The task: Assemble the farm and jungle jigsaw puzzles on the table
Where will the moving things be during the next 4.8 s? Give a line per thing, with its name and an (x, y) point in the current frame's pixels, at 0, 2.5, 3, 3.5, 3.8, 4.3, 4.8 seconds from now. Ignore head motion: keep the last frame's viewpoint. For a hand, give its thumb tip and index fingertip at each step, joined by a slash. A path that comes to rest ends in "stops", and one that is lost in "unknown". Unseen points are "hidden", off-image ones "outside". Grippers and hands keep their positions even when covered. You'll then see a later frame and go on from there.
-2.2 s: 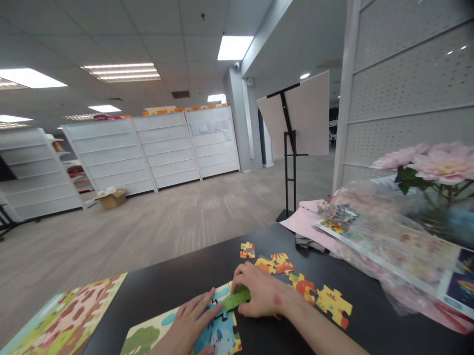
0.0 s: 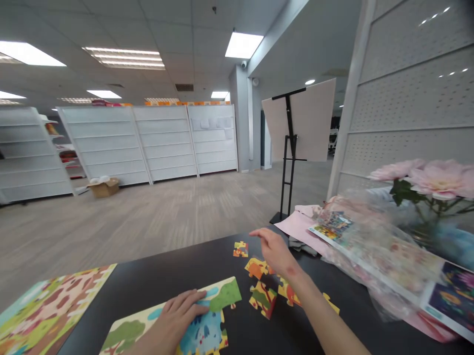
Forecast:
tree trunk puzzle piece: (263, 299) outside outside outside (234, 350) (232, 344) (211, 296)
orange bear puzzle piece: (257, 268) (257, 268) (257, 268) (257, 268) (243, 299) (265, 288) (265, 288)
left hand: outside/(209, 314) outside/(191, 300) outside/(190, 300) outside/(181, 303) outside/(170, 299) outside/(166, 298) outside/(168, 295)
right hand: (261, 244)/(246, 241) outside unknown

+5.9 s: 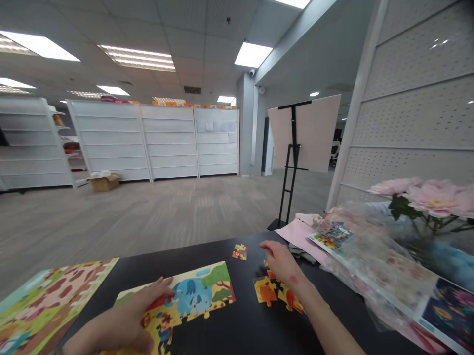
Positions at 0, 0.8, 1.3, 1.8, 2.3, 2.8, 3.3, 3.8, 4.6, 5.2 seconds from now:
small yellow and red patterned puzzle piece: (240, 252) (245, 259) (245, 263) (235, 311) (232, 320) (234, 321) (236, 319) (223, 298) stops
orange bear puzzle piece: (265, 290) (265, 290) (265, 290) hidden hidden hidden hidden (263, 290) (256, 310) (239, 332)
left hand: (137, 349)/(173, 293) (170, 326)/(187, 287) (172, 328)/(186, 288) (167, 325)/(183, 286) (167, 327)/(183, 286) (164, 327)/(183, 285) (164, 328)/(183, 285) (160, 313)/(168, 279) stops
right hand: (271, 254)/(257, 249) (252, 268)/(250, 262) (253, 269)/(249, 257) (247, 318)/(238, 310) (243, 324)/(231, 316) (245, 322)/(232, 319) (247, 295)/(236, 295) (265, 302)/(256, 280) (273, 299)/(252, 286) outside/(236, 330)

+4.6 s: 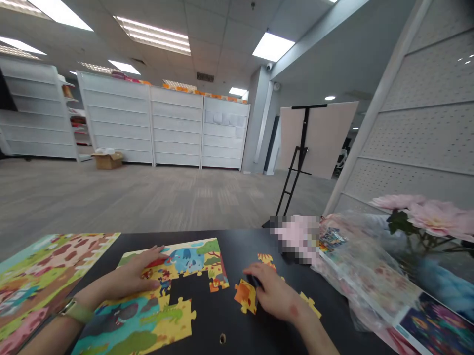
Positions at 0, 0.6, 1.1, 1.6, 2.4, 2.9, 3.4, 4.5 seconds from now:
orange bear puzzle piece: (246, 296) (226, 315) (217, 301) (219, 302) (220, 296) stops
yellow puzzle piece with grass tufts: (311, 306) (311, 306) (311, 306) (311, 306) (290, 334) (261, 342) (229, 350) (219, 313)
right hand: (264, 289)/(245, 275) (233, 335)/(227, 310) (223, 314)/(218, 316) (237, 306)/(221, 294) (297, 348)/(297, 324) unknown

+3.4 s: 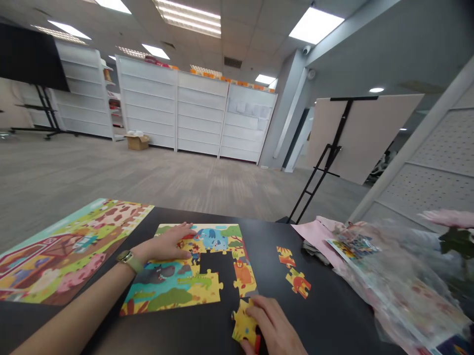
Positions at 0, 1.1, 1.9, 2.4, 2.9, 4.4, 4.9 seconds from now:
yellow puzzle piece with grass tufts: (247, 323) (238, 289) (241, 273) (260, 248) (237, 316) (234, 295) (236, 309)
left hand: (190, 256)/(197, 233) (190, 256)/(197, 234) (191, 255)/(197, 234) (191, 255)/(197, 234) (190, 256)/(197, 233) (224, 316)/(234, 283) unknown
right hand: (256, 338)/(243, 313) (242, 283)/(231, 264) (243, 271)/(239, 250) (265, 245)/(270, 247) (242, 309)/(241, 302) (243, 290)/(237, 269) (247, 280)/(240, 282)

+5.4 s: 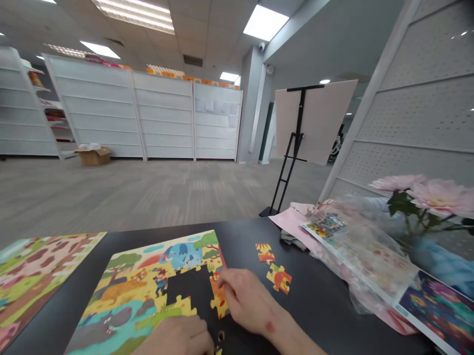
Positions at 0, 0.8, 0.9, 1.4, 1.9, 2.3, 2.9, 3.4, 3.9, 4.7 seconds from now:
yellow puzzle piece with grass tufts: (220, 347) outside outside (203, 302) (204, 298) (211, 298) (209, 298) (195, 283) (177, 285) (178, 284)
left hand: outside outside outside (189, 324)/(195, 293) (205, 332)/(186, 307) (193, 318)/(187, 320) (186, 325)/(197, 288) (183, 300)/(189, 274) (172, 307)/(175, 282) (169, 306)/(176, 288)
right hand: (232, 287)/(220, 292) (237, 278)/(228, 283) (236, 278)/(228, 283) (234, 278)/(227, 283) (216, 295)/(209, 280) (220, 283)/(217, 275) (218, 284)/(216, 278) (217, 276)/(216, 270) (218, 277)/(217, 277) (218, 279)/(217, 279)

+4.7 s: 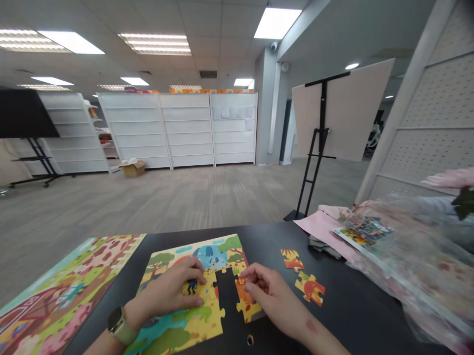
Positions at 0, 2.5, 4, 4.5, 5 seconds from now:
orange lion puzzle piece: (310, 288) (260, 294) (233, 286) (230, 290) (230, 290)
red and yellow striped puzzle piece: (292, 259) (292, 259) (252, 286) (239, 311) (237, 311)
left hand: (199, 305)/(205, 288) (209, 291)/(207, 294) (222, 320)/(236, 298) (220, 316)/(230, 280) (218, 316)/(231, 283)
right hand: (243, 283)/(242, 283) (249, 302)/(243, 287) (262, 296)/(250, 284) (251, 311)/(235, 299) (247, 325)/(228, 295)

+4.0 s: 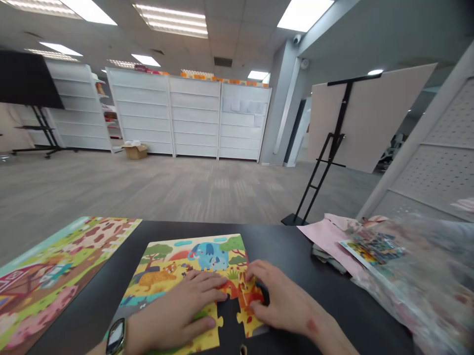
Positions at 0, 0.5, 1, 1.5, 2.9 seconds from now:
red and yellow striped puzzle piece: (252, 294) (235, 319) (233, 318) (229, 310) (238, 324)
left hand: (216, 327)/(233, 304) (213, 321)/(228, 283) (212, 320)/(229, 286) (220, 305)/(223, 277) (231, 344)/(232, 321)
right hand: (261, 306)/(249, 291) (248, 320)/(232, 305) (243, 336)/(224, 299) (237, 293)/(239, 287) (251, 282)/(248, 288)

